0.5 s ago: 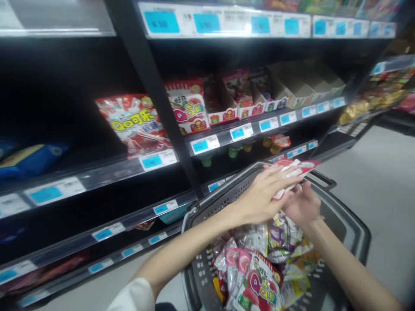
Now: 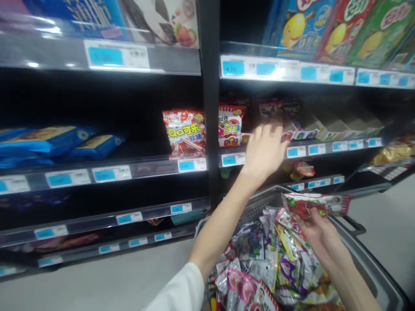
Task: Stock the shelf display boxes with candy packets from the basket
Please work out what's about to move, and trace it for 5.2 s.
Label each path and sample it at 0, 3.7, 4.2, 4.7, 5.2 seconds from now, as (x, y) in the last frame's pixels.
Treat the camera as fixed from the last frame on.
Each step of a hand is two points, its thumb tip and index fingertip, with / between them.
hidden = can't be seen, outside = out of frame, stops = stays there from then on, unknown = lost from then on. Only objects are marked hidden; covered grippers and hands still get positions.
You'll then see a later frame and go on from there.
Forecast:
red strawberry QQ candy packet: (316, 205) hidden hidden (250, 118) (250, 118)
pink and white QQ candy packet: (291, 225) (292, 221) (297, 231) stops
yellow pineapple QQ candy packet: hidden (285, 238) (291, 237) (299, 235) (310, 233)
right hand: (311, 207)/(309, 206) (296, 261)/(299, 250) (337, 270)/(325, 263) (326, 260)/(325, 258) (324, 208)/(314, 204)

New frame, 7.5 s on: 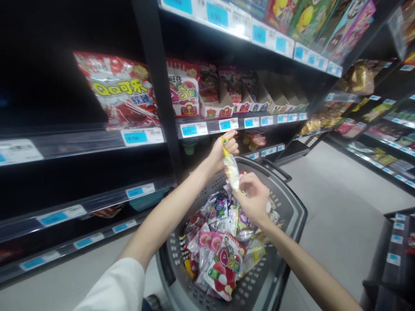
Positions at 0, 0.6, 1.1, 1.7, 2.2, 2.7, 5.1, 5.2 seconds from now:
yellow pineapple QQ candy packet: (231, 166) (218, 172) (218, 172) (248, 147) (246, 153) (247, 149) hidden hidden
left hand: (237, 131)/(237, 135) (238, 130)/(243, 140) (240, 130)/(240, 142) (238, 120)/(238, 129) (252, 140)/(245, 136) (270, 137)/(261, 136) (273, 118)/(277, 116) (273, 117)/(277, 116)
right hand: (232, 186)/(236, 186) (212, 200)/(213, 202) (213, 200)/(212, 202) (261, 163)/(263, 166) (248, 170)/(256, 160) (236, 172)/(253, 141) unknown

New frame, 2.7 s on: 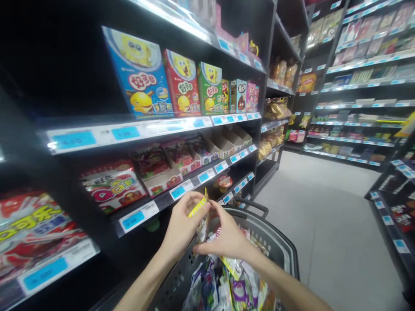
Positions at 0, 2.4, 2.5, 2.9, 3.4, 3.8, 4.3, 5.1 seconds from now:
left hand: (212, 201)/(206, 200) (225, 163)/(229, 159) (225, 162)/(228, 159) (226, 162)/(229, 159) (217, 221)/(219, 216) (196, 277)/(202, 278) (201, 277)/(206, 269) (207, 254)/(208, 252)

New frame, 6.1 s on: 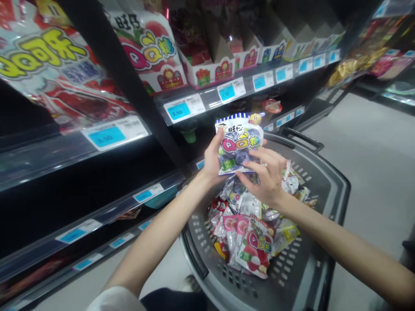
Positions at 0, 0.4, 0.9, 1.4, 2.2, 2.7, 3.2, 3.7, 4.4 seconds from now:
blue and white blueberry QQ candy packet: (239, 143) (238, 143) (243, 138) (249, 134) (249, 131) (240, 140) (235, 141) (243, 140) (267, 145)
left hand: (221, 123)/(246, 124) (221, 124)/(247, 125) (237, 129)/(252, 122) (257, 151)/(244, 115) (255, 148)/(234, 109) (220, 121)/(251, 125) (207, 122)/(245, 118) (235, 134)/(255, 131) (263, 163)/(278, 138)
right hand: (238, 170)/(243, 164) (236, 173)/(240, 165) (245, 168)/(251, 143) (254, 151)/(250, 157) (260, 148)/(255, 150) (248, 164)/(245, 145) (242, 169)/(229, 160) (238, 168)/(249, 139) (244, 160)/(262, 132)

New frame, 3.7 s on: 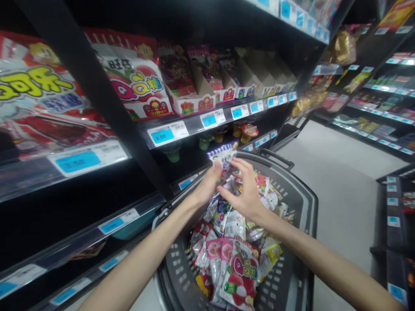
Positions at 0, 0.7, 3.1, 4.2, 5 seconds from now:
blue and white blueberry QQ candy packet: (224, 162) (244, 166) hidden hidden hidden
left hand: (215, 157)/(234, 153) (241, 183)/(252, 161) (244, 196)/(256, 185) (233, 190)/(238, 190) (224, 200)/(227, 200)
right hand: (220, 188)/(229, 161) (225, 180)/(240, 154) (242, 77)/(240, 80) (245, 80)/(241, 81) (233, 211)/(222, 210)

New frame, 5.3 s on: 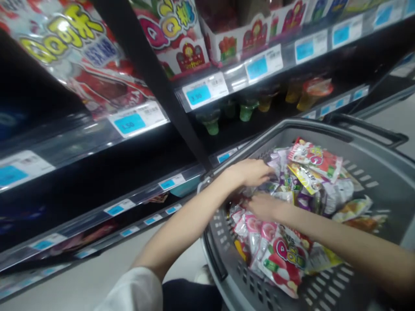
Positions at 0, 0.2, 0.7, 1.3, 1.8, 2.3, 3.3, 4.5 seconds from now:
red strawberry QQ candy packet: hidden hidden hidden (293, 151) (268, 131) (269, 141) (285, 133) (255, 112)
left hand: (266, 178)/(268, 177) (267, 180)/(269, 179) (269, 175)/(268, 176) (259, 145)/(285, 131) (279, 132)/(273, 128) (254, 116)/(262, 125) (264, 120)/(253, 106) (226, 102)/(270, 112)
right hand: (249, 208)/(245, 208) (253, 212)/(246, 213) (249, 206)/(247, 207) (296, 126)/(300, 123) (287, 129)/(281, 141) (282, 123)/(268, 137) (300, 115)/(283, 125) (255, 167)/(240, 162)

